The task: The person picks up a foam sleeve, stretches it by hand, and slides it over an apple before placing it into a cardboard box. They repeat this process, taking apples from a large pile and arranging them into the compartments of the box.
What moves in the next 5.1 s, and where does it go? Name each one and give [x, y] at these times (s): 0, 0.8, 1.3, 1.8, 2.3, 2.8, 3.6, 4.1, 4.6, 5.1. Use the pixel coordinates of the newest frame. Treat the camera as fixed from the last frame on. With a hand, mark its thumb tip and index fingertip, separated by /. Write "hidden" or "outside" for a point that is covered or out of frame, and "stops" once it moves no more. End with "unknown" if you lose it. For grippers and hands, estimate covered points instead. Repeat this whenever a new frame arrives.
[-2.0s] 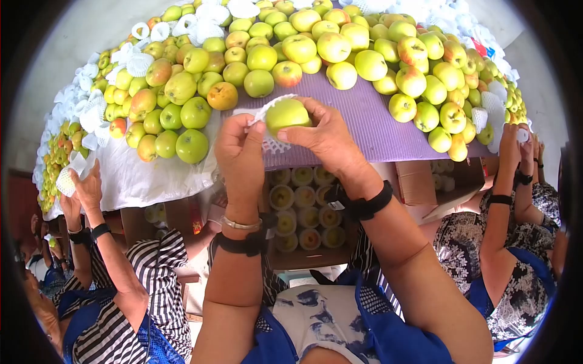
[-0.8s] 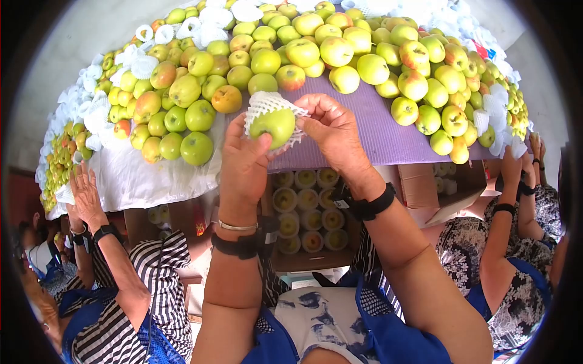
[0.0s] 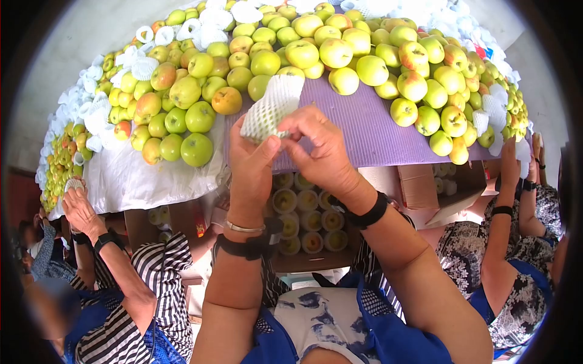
green apple: [263, 126] [290, 139] [295, 140] [296, 141] [267, 123] [260, 117] [315, 135] [288, 121] [281, 131] [292, 126]
white foam net sleeve: [271, 111] [299, 127] [301, 129] [295, 133] [266, 119] [259, 120] [310, 136] [287, 127] [280, 136] [292, 133]
left hand: [271, 136]/[258, 110] [288, 134]/[292, 124] [288, 135]/[281, 116] [290, 139]/[284, 118] [249, 129]/[260, 112] [235, 128]/[255, 105] [279, 128]/[295, 110] [251, 127]/[265, 101] [256, 130]/[280, 115] [261, 127]/[286, 115]
right hand: [288, 139]/[285, 129] [328, 106]/[335, 112] [313, 116]/[313, 107] [307, 120]/[298, 107] [277, 151]/[267, 135] [271, 156]/[271, 148] [324, 94]/[317, 99] [322, 102]/[312, 104] [309, 114]/[306, 115] [287, 162]/[300, 98]

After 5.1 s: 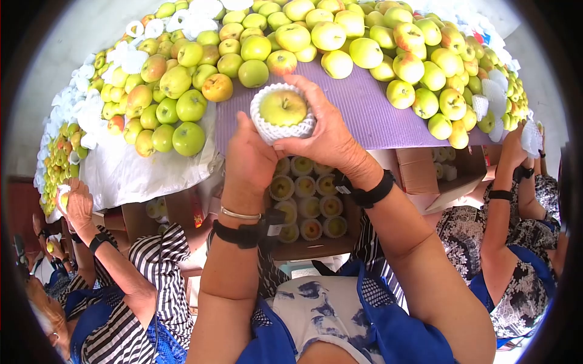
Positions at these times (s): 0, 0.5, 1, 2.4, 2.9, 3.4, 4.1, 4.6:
green apple: [282, 108] [278, 123] [283, 123] [287, 235] stops
white foam net sleeve: [282, 116] [278, 124] [283, 128] [287, 236] stops
left hand: [250, 111]/[276, 98] [259, 120]/[267, 102] [265, 122]/[258, 102] [190, 142]/[209, 136] [202, 134]/[218, 131] [214, 128]/[230, 129] [217, 127]/[231, 123] [208, 133]/[212, 128]
right hand: [278, 146]/[290, 79] [298, 117]/[280, 111] [292, 123]/[275, 110] [289, 236]/[285, 230] [288, 238]/[293, 237] [290, 241]/[295, 238] [318, 219]/[327, 206] [181, 64]/[198, 69]

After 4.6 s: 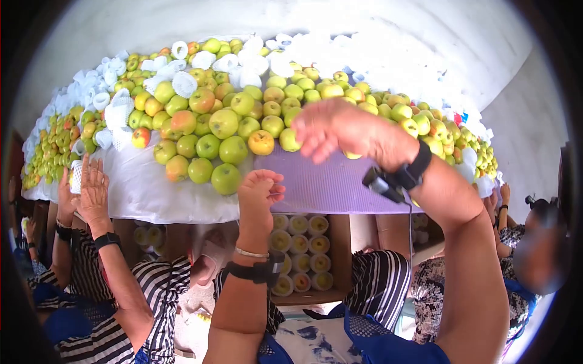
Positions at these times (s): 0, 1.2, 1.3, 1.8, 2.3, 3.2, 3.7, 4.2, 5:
white foam net sleeve: hidden [262, 100] [271, 140] [305, 163] [310, 179] [285, 189] [286, 190] [290, 193] [295, 225]
left hand: [268, 178]/[272, 175] [239, 172]/[241, 165] [244, 168]/[245, 156] [302, 177]/[296, 168] [286, 187]/[277, 194] [272, 178]/[277, 171] [282, 180]/[279, 172] [291, 184]/[292, 180] [231, 198]/[274, 231]
right hand: [295, 121]/[295, 129] [293, 102]/[285, 102] [305, 146]/[297, 144] [312, 181]/[309, 160] [328, 173]/[331, 166] [306, 187]/[302, 181] [326, 181]/[308, 151] [290, 221]/[282, 215] [278, 236]/[277, 224]

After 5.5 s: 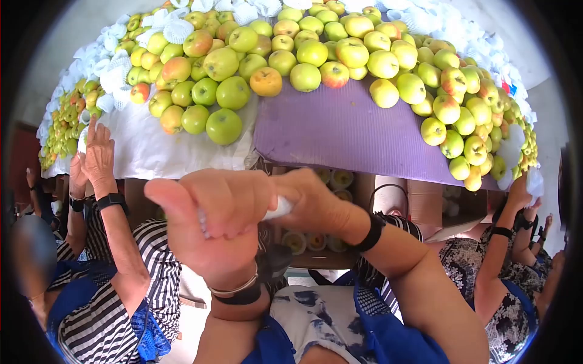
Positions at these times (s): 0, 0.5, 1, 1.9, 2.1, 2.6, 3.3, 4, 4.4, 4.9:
white foam net sleeve: [273, 208] [282, 149] [292, 151] [289, 129] [298, 133] [285, 118] [284, 116] [271, 114] [275, 108] [304, 113]
yellow-green apple with red blush: [384, 93] [384, 93] [384, 93] [380, 96] [378, 100] [371, 108] [359, 121] [348, 125] [309, 172] [332, 114]
left hand: [146, 182]/[215, 236] [184, 126]/[236, 101] [258, 142]/[266, 125] [255, 124]/[263, 117] [269, 124]/[273, 119] [255, 123]/[261, 116] [253, 121]/[261, 115] [262, 119]/[258, 116] [278, 118]/[267, 124] [304, 126]/[298, 118]
right hand: [261, 219]/[264, 206] [290, 181]/[286, 174] [304, 179]/[300, 171] [378, 110]/[393, 89] [376, 113]/[386, 94] [375, 116]/[383, 95] [367, 126]/[367, 104] [356, 143]/[346, 106] [333, 212]/[296, 143] [354, 126]/[327, 102]

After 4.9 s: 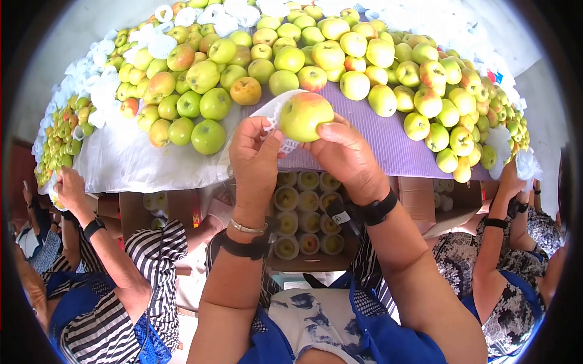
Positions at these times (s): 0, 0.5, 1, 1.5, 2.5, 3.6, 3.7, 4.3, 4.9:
white foam net sleeve: [276, 118] [292, 111] [285, 113] [281, 118] [300, 126] [297, 133] [290, 132] [272, 125] [302, 136]
yellow-green apple with red blush: [305, 116] [311, 117] [296, 124] [286, 128] [299, 133] [303, 139] [296, 137] [278, 123] [315, 135]
left hand: [278, 130]/[272, 123] [294, 144]/[290, 141] [287, 136]/[268, 114] [279, 131]/[264, 118] [283, 129]/[283, 116] [299, 138]/[288, 115] [290, 135]/[282, 115] [245, 127]/[268, 109] [282, 131]/[290, 112]
right hand: [322, 126]/[297, 105] [299, 136]/[319, 100] [296, 144]/[308, 101] [311, 127]/[312, 121] [326, 113]/[337, 111] [314, 132]/[309, 119] [306, 138]/[300, 125] [281, 166]/[279, 156] [319, 121]/[317, 109]

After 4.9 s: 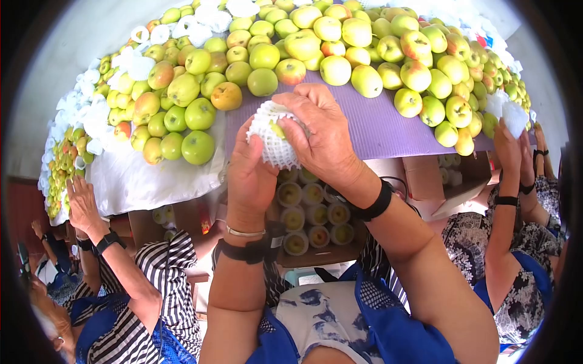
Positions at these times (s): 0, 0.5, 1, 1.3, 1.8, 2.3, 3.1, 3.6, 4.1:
white foam net sleeve: [275, 136] [290, 136] [288, 136] [284, 139] [274, 133] [278, 127] [285, 134] [281, 122] [279, 140]
yellow-green apple with red blush: [277, 135] [290, 136] [287, 136] [280, 139] [273, 134] [281, 130] [289, 137] [281, 122] [286, 143]
left hand: [253, 135]/[262, 112] [258, 145]/[267, 110] [263, 133]/[282, 115] [252, 135]/[277, 116] [248, 137]/[262, 113] [267, 133]/[264, 115] [284, 139]/[276, 118] [270, 126]/[274, 106] [290, 141]/[267, 118]
right hand: [289, 117]/[283, 106] [301, 97]/[296, 105] [303, 101]/[304, 104] [309, 92]/[302, 106] [296, 104]/[288, 106] [281, 125]/[278, 104] [293, 115]/[282, 101] [300, 110]/[289, 88] [291, 166]/[267, 119]

